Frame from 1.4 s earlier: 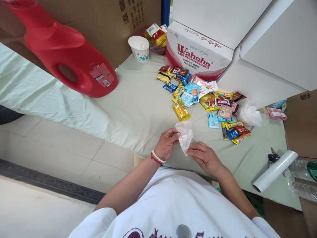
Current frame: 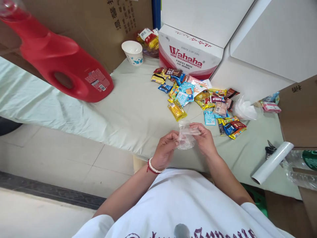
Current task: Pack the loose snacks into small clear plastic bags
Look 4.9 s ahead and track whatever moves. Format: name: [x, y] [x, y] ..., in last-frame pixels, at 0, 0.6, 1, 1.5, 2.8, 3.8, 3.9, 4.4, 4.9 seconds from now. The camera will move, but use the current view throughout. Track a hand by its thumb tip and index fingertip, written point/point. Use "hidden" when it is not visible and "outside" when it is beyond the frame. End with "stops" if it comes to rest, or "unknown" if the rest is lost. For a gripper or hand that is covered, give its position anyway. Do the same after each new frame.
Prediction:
clear plastic bag: [186, 136] [187, 126] [191, 123] [188, 134] [194, 128] [184, 132] [182, 134] [183, 133] [171, 135]
left hand: [180, 140]/[177, 142] [172, 126]/[168, 132] [184, 127]/[180, 131] [180, 130]/[175, 134] [189, 122]/[185, 126] [167, 123]/[170, 127] [161, 124]/[165, 128] [167, 141]/[177, 134] [166, 151]/[161, 132]
right hand: [191, 130]/[192, 127] [198, 133]/[198, 134] [200, 134]/[198, 132] [199, 128]/[202, 129] [202, 137]/[199, 142] [196, 129]/[198, 124] [201, 128]/[201, 126] [201, 142]/[197, 131] [199, 139]/[193, 132]

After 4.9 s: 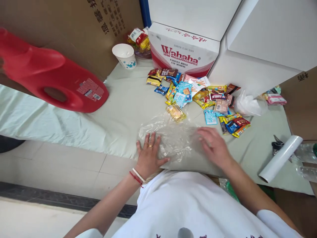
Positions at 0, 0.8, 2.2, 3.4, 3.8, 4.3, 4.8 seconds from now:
clear plastic bag: [171, 140] [179, 146] [177, 145] [177, 134] [170, 141] [181, 138] [182, 138]
yellow snack packet: [176, 113] [176, 113] [176, 113] [180, 139] [173, 140] [176, 138] [180, 137]
left hand: [167, 157]/[161, 137] [171, 151]/[175, 139] [151, 166]/[154, 168] [172, 141]/[176, 137] [154, 139]/[157, 137] [171, 138]/[174, 136] [180, 146]/[184, 138]
right hand: [200, 143]/[193, 136] [191, 122]/[187, 121] [197, 169]/[194, 170] [178, 121]/[177, 120] [183, 146]/[172, 146] [180, 147]/[172, 147] [194, 133]/[196, 128]

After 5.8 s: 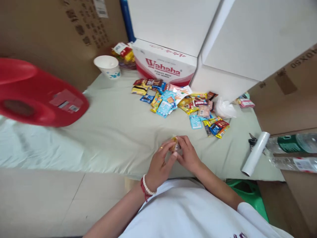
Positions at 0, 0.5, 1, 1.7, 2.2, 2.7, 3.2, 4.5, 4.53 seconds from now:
clear plastic bag: [175, 144] [217, 116] [240, 101] [238, 102] stops
yellow snack packet: [175, 143] [216, 116] [240, 101] [238, 102] stops
clear plastic bag: hidden hidden hidden [237, 106] [170, 145] [167, 147] [171, 148] [173, 148] [175, 148]
left hand: [174, 151]/[177, 145] [150, 155]/[150, 154] [153, 154]/[154, 151] [154, 156]/[156, 156] [171, 150]/[170, 154] [170, 150]/[170, 155] [172, 151]/[174, 154] [171, 150]/[165, 146] [171, 150]/[166, 147]

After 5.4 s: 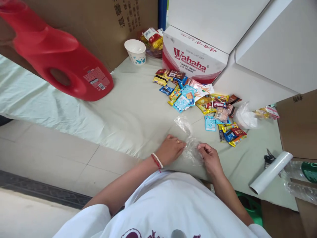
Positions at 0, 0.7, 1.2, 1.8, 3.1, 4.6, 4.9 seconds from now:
clear plastic bag: [190, 142] [192, 143] [185, 152] [183, 150] [187, 143] [184, 141] [187, 134]
yellow snack packet with white label: [203, 104] [203, 104] [203, 104] [203, 104] [204, 96] [187, 136] [187, 136]
left hand: [185, 149]/[187, 148] [192, 144]/[188, 146] [167, 149]/[162, 145] [170, 135]/[168, 140] [171, 144]/[172, 128] [159, 144]/[162, 146] [165, 131]/[165, 133]
right hand: [198, 146]/[197, 149] [203, 148]/[201, 147] [203, 155]/[201, 146] [198, 139]/[198, 143] [204, 103]/[206, 97] [202, 158]/[197, 159] [206, 136]/[204, 140]

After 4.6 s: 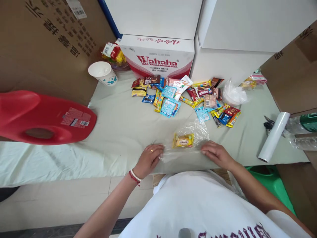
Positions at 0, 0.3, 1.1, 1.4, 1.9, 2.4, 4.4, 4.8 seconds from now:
clear plastic bag: [182, 142] [183, 135] [178, 133] [180, 138] [186, 136] [177, 137] [256, 82] [256, 82]
yellow snack packet with white label: [183, 140] [183, 140] [183, 140] [174, 141] [183, 137] [175, 138] [256, 82] [256, 82]
white paper cup with blue pattern: [103, 73] [103, 73] [103, 73] [103, 73] [103, 73] [103, 73] [153, 119] [172, 137]
wad of folded plastic bags: hidden hidden hidden hidden hidden hidden [154, 119] [178, 114]
left hand: [160, 155]/[164, 154] [161, 140]/[163, 142] [162, 130]/[161, 134] [163, 133]/[161, 136] [178, 138]/[181, 135] [180, 145]/[180, 133] [151, 133]/[158, 130] [162, 150]/[171, 143]
right hand: [204, 153]/[200, 155] [200, 130]/[201, 133] [176, 126]/[174, 127] [179, 147]/[171, 144] [196, 135]/[197, 132] [180, 137]/[176, 132] [206, 121]/[202, 117] [170, 140]/[167, 135]

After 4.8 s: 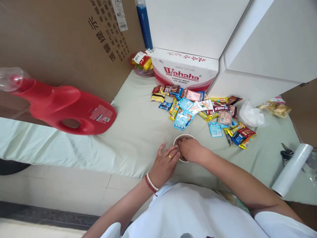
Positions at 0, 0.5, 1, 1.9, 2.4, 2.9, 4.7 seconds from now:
white paper cup with blue pattern: [184, 147] [187, 141] [197, 141] [289, 92] hidden hidden hidden
wad of folded plastic bags: [195, 126] [238, 126] [252, 112] stops
translucent pink bowl: [144, 69] [144, 69] [144, 69] [144, 69] [143, 66] [138, 87] [312, 122]
bunch of red and yellow snack packets: [143, 60] [143, 60] [143, 60] [143, 60] [142, 59] [137, 81] [186, 116]
left hand: [174, 159]/[183, 154] [176, 153]/[184, 151] [183, 157]/[190, 158] [166, 153]/[166, 148] [148, 76]/[142, 72] [144, 95]/[141, 97] [204, 149]/[207, 141]
right hand: [181, 149]/[179, 144] [235, 127]/[243, 118] [257, 112]/[271, 107] [290, 97]/[311, 95] unknown

